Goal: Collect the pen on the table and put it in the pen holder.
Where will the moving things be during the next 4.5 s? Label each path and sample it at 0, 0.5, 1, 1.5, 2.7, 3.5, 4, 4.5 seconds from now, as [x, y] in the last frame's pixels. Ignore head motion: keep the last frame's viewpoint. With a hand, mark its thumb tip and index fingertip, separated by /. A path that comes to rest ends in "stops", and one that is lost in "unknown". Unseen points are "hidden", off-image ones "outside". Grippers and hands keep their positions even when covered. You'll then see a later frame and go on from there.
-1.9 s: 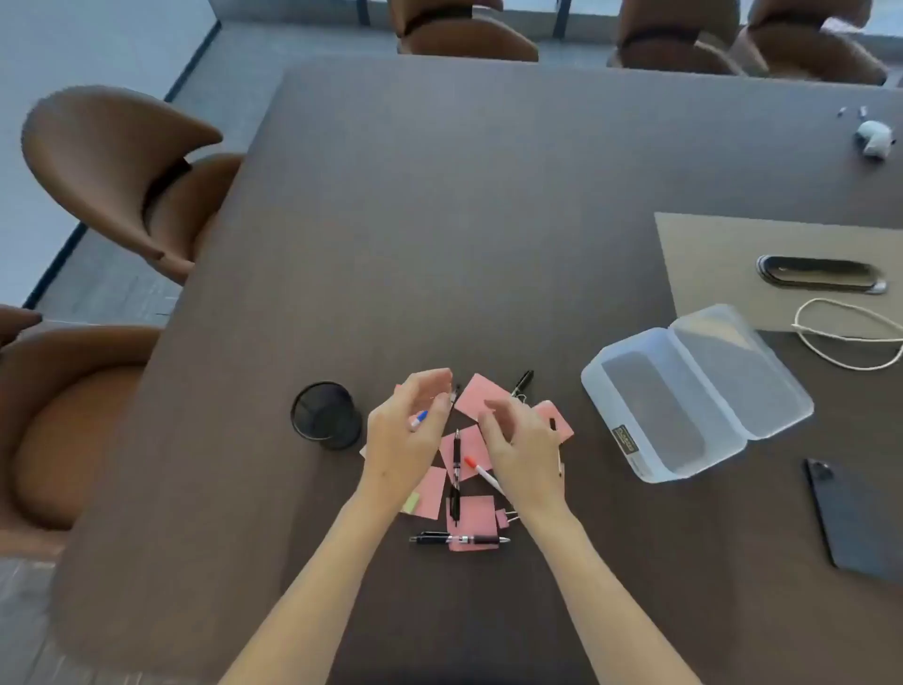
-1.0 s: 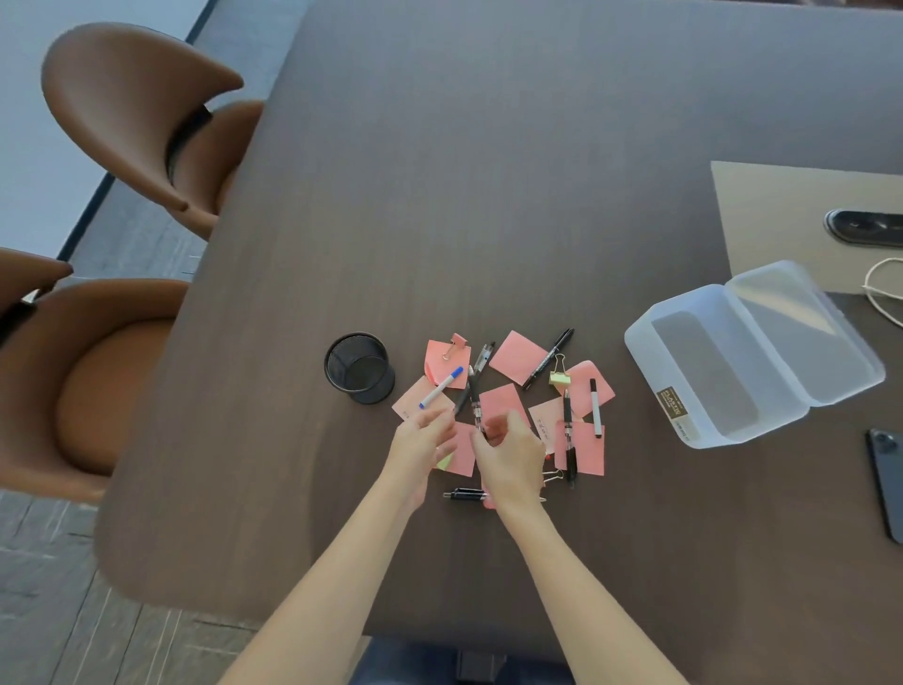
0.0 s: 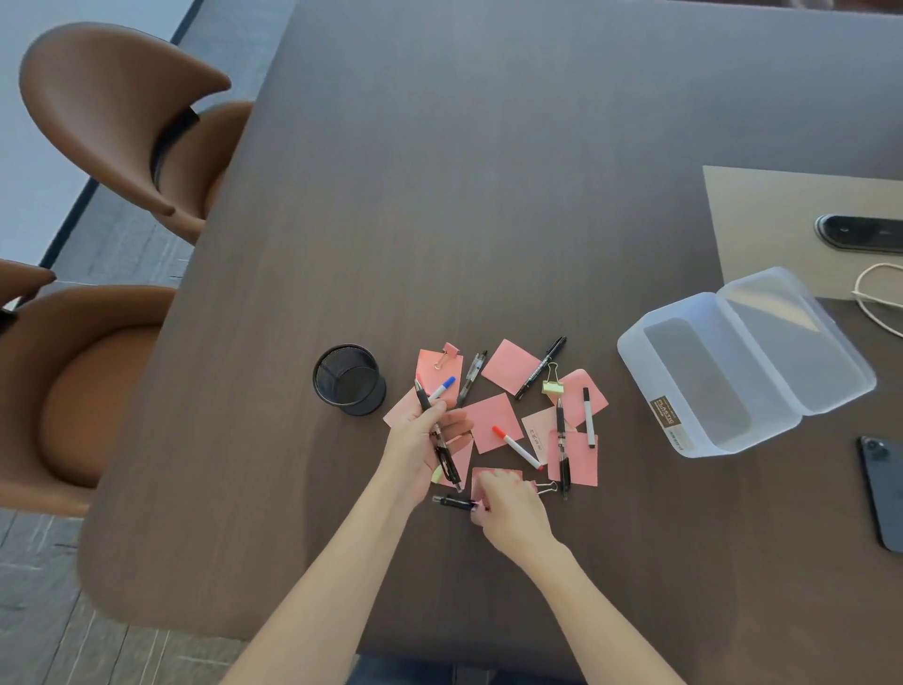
black pen with silver tip: [437, 438] [426, 434] [421, 425] [404, 422] [473, 405] [482, 405] [483, 399] [491, 399]
black retractable pen: [468, 506] [487, 439] [432, 426] [414, 421] [478, 408] [488, 405] stops
gray and black pen: [471, 379] [471, 379] [471, 379] [469, 380] [483, 392] [493, 393] stops
solid black pen: [540, 369] [540, 369] [540, 369] [540, 369] [540, 369] [540, 366] [536, 339] [500, 389]
left hand: [446, 406]/[457, 402] [439, 398]/[444, 399] [439, 399]/[445, 392] [421, 400]/[426, 389] [492, 392]/[494, 383] [495, 406]/[497, 378] [489, 389]/[495, 370] [503, 385]/[510, 374]
right hand: [479, 504]/[479, 496] [476, 425]/[484, 422] [457, 397]/[449, 403] [464, 386]/[476, 405] [501, 397]/[493, 399] [534, 364]/[545, 373] [536, 341]/[536, 346] [492, 403]/[505, 395]

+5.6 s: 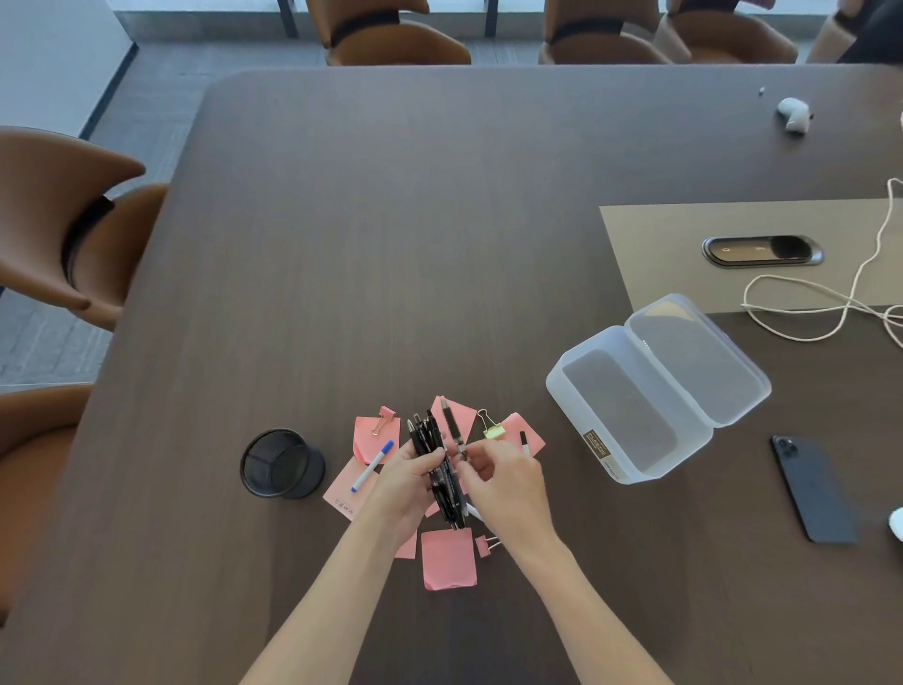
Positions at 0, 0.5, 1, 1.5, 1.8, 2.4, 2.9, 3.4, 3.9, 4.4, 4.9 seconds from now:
black pen with silver tip: [430, 472] [389, 446] [246, 438] [249, 441] [255, 438] [257, 438] hidden hidden hidden hidden hidden
black retractable pen: [437, 470] [394, 442] [250, 435] [254, 440] [258, 437] [260, 437] hidden hidden hidden hidden hidden
gray and black pen: [443, 462] [397, 437] [253, 431] [256, 437] [260, 433] [262, 435] hidden hidden hidden hidden hidden
solid black pen: [443, 463] [398, 438] [251, 430] [253, 435] [255, 431] [256, 433] hidden hidden hidden hidden hidden
black pen with clear barrel: [457, 438] [402, 442] [257, 428] [260, 435] [262, 431] [263, 434] hidden hidden hidden hidden hidden
white marker with red cap: hidden hidden hidden hidden hidden hidden hidden [452, 497] [442, 474] [438, 493] [430, 492]
white marker with black cap: [525, 443] [525, 443] [525, 443] [525, 443] [525, 443] [525, 443] [525, 443] [525, 443] [525, 443] [527, 451] [495, 449]
left hand: [448, 455]/[455, 439] [412, 443]/[415, 426] [270, 438]/[266, 414] [258, 462]/[262, 431] [257, 457]/[258, 437] [260, 453]/[262, 446] [234, 438]/[231, 417] [401, 479]/[413, 471] [448, 470]/[466, 470] [445, 473]/[458, 469] [435, 478]/[449, 470]
right hand: [461, 462]/[461, 461] [405, 470]/[410, 458] [274, 455]/[271, 438] [272, 459]/[258, 447] [274, 448]/[279, 443] [295, 446]/[291, 452] [365, 428]/[360, 427] [452, 502]/[460, 491] [445, 479]/[448, 482] [517, 464]/[523, 456] [493, 457]/[496, 459]

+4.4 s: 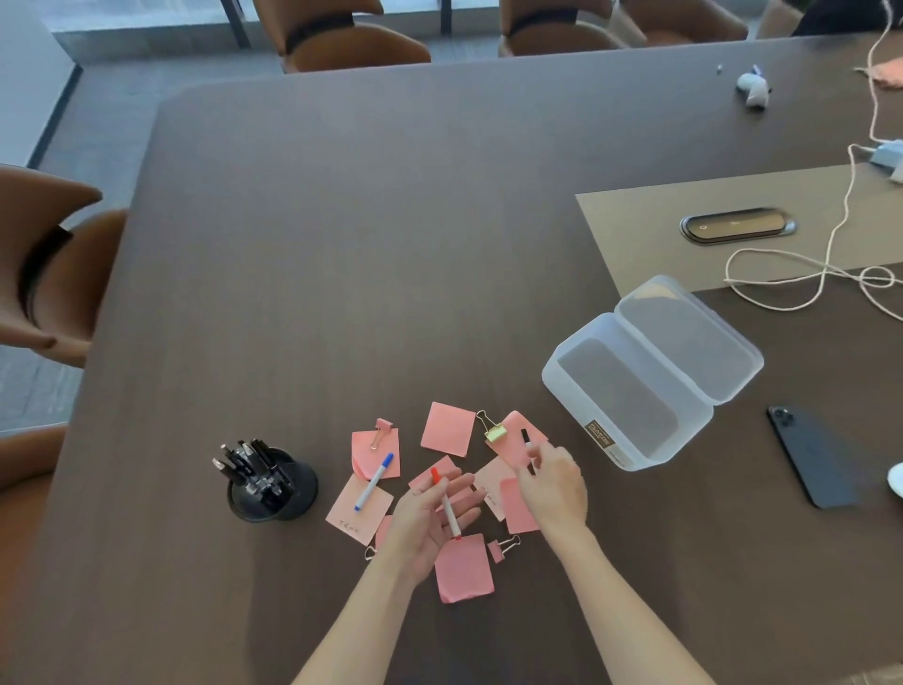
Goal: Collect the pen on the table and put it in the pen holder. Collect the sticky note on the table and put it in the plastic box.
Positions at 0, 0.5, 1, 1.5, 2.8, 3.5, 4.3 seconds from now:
white marker with red cap: [446, 503] [439, 503] [378, 521] [344, 533] [253, 464] [274, 490] [271, 489]
white marker with black cap: [531, 449] [500, 451] [382, 514] [350, 526] [254, 455] [282, 488] [280, 481]
white marker with blue cap: [374, 482] [374, 482] [374, 482] [366, 489] [259, 451] [287, 481] [287, 469]
left hand: [450, 482]/[463, 476] [440, 488]/[453, 478] [381, 499]/[390, 485] [336, 516]/[346, 504] [255, 463]/[253, 473] [258, 496]/[262, 497] [359, 489]/[371, 481]
right hand: [522, 463]/[527, 455] [497, 460]/[501, 462] [398, 482]/[391, 482] [399, 490]/[385, 479] [240, 456]/[218, 453] [271, 479]/[266, 479] [474, 475]/[474, 466]

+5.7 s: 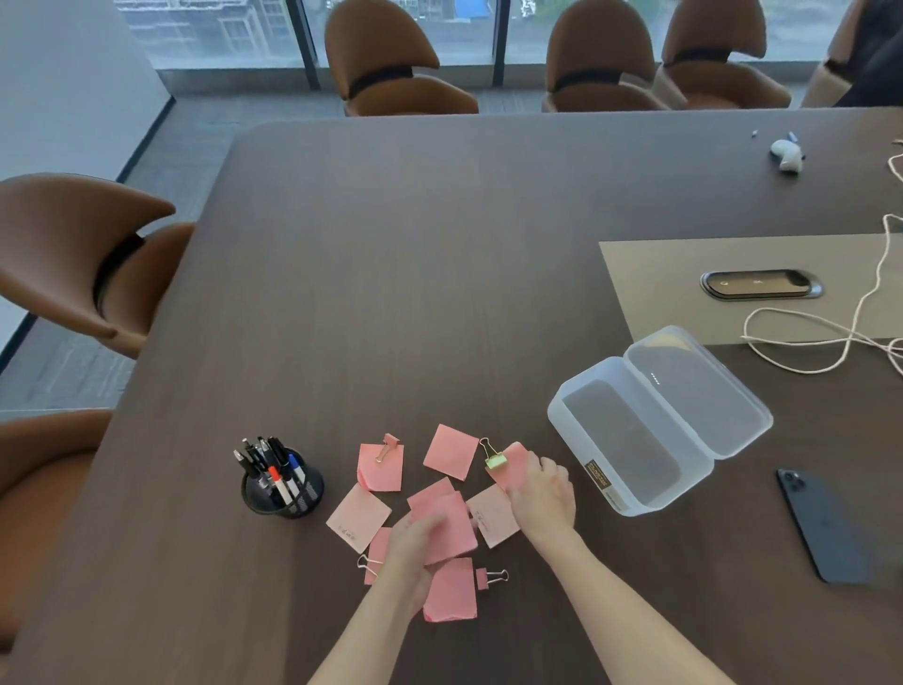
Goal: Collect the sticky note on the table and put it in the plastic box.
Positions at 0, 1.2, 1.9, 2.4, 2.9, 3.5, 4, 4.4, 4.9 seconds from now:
pink sticky note: [512, 468] [442, 511] [421, 517] hidden hidden hidden hidden hidden hidden
pale pink sticky note with writing: [494, 514] [495, 512] [474, 502] [422, 506] [399, 513] hidden hidden hidden hidden
pink sticky note: [432, 497] [432, 497] hidden hidden [437, 504] [414, 514] [392, 509] [384, 503] [378, 508]
pink sticky note: [451, 451] [451, 451] [451, 451] [451, 451] [451, 451] [451, 451] [444, 448] [445, 457] [427, 487]
left hand: [445, 522]/[443, 508] [444, 502]/[451, 485] [457, 491]/[453, 495] [428, 502]/[427, 474] [396, 490]/[400, 479] [397, 464]/[431, 482] [399, 496]/[415, 469] [382, 486]/[402, 468] [374, 479]/[384, 472]
right hand: [512, 483]/[528, 460] [492, 506]/[511, 485] [474, 512]/[477, 508] [428, 527]/[438, 501] [439, 517]/[454, 497] [433, 494]/[419, 491] [447, 457]/[447, 437] [460, 455]/[454, 436] [436, 506]/[437, 453]

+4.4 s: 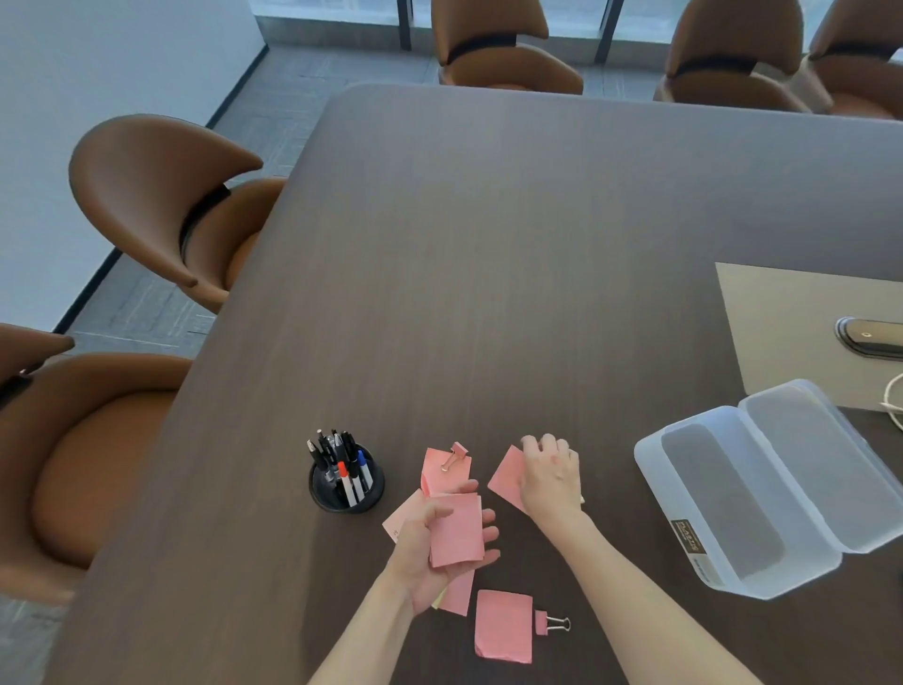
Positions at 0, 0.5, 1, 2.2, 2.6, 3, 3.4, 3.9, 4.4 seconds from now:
pink sticky note: [512, 477] [489, 505] [501, 512] [445, 555] hidden hidden hidden hidden hidden
pink sticky note with creased corner: [504, 626] [504, 626] [504, 626] [492, 617] [461, 582] [415, 573] [400, 559] [419, 562] hidden
pink sticky note with curled corner: [446, 472] [446, 472] [446, 472] [446, 472] [446, 472] [446, 472] [448, 476] [480, 501] [455, 558]
left hand: [457, 511]/[477, 492] [447, 499]/[456, 491] [458, 484]/[465, 490] [459, 526]/[465, 518] [478, 538]/[493, 543] [425, 561]/[436, 533] [410, 543]/[418, 521] [435, 522]/[440, 524] [435, 490]/[483, 516]
right hand: [533, 482]/[528, 459] [501, 532]/[507, 474] [524, 509]/[516, 510] [519, 581]/[494, 588] [468, 539]/[446, 531] [456, 495]/[470, 476] [459, 497]/[475, 468] [511, 497]/[499, 492] [479, 537]/[470, 534]

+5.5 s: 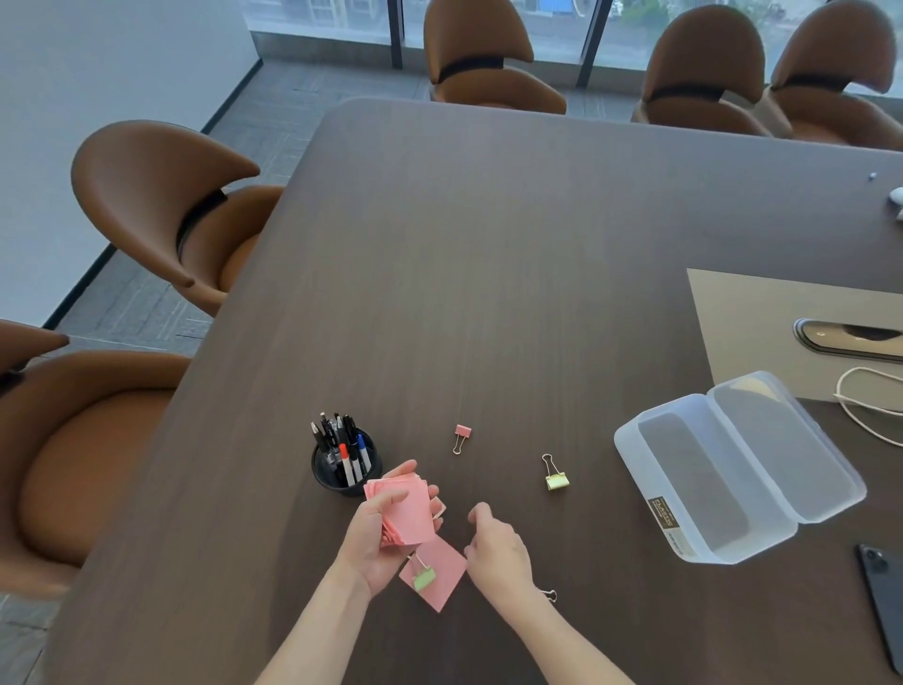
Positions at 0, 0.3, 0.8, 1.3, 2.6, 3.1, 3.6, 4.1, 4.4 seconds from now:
pink sticky note: [433, 572] [431, 573] [443, 565] [425, 519] [359, 532] [368, 531] hidden hidden hidden
pale pink sticky note with writing: [436, 507] [436, 507] [436, 507] hidden [401, 516] [433, 477] [484, 523] [578, 581] [649, 578]
left hand: [411, 497]/[420, 469] [404, 501]/[413, 476] [405, 501]/[413, 478] [417, 484]/[426, 474] [369, 532]/[375, 498] [378, 505]/[385, 491] [495, 509]/[494, 477] [573, 545]/[588, 541] [621, 531]/[638, 548]
right hand: [481, 545]/[473, 527] [450, 599]/[456, 563] [473, 550]/[472, 547] [452, 516]/[455, 506] [430, 518]/[401, 479] [458, 478]/[450, 476] [489, 501]/[491, 505] [537, 578]/[539, 488] [579, 599]/[600, 489]

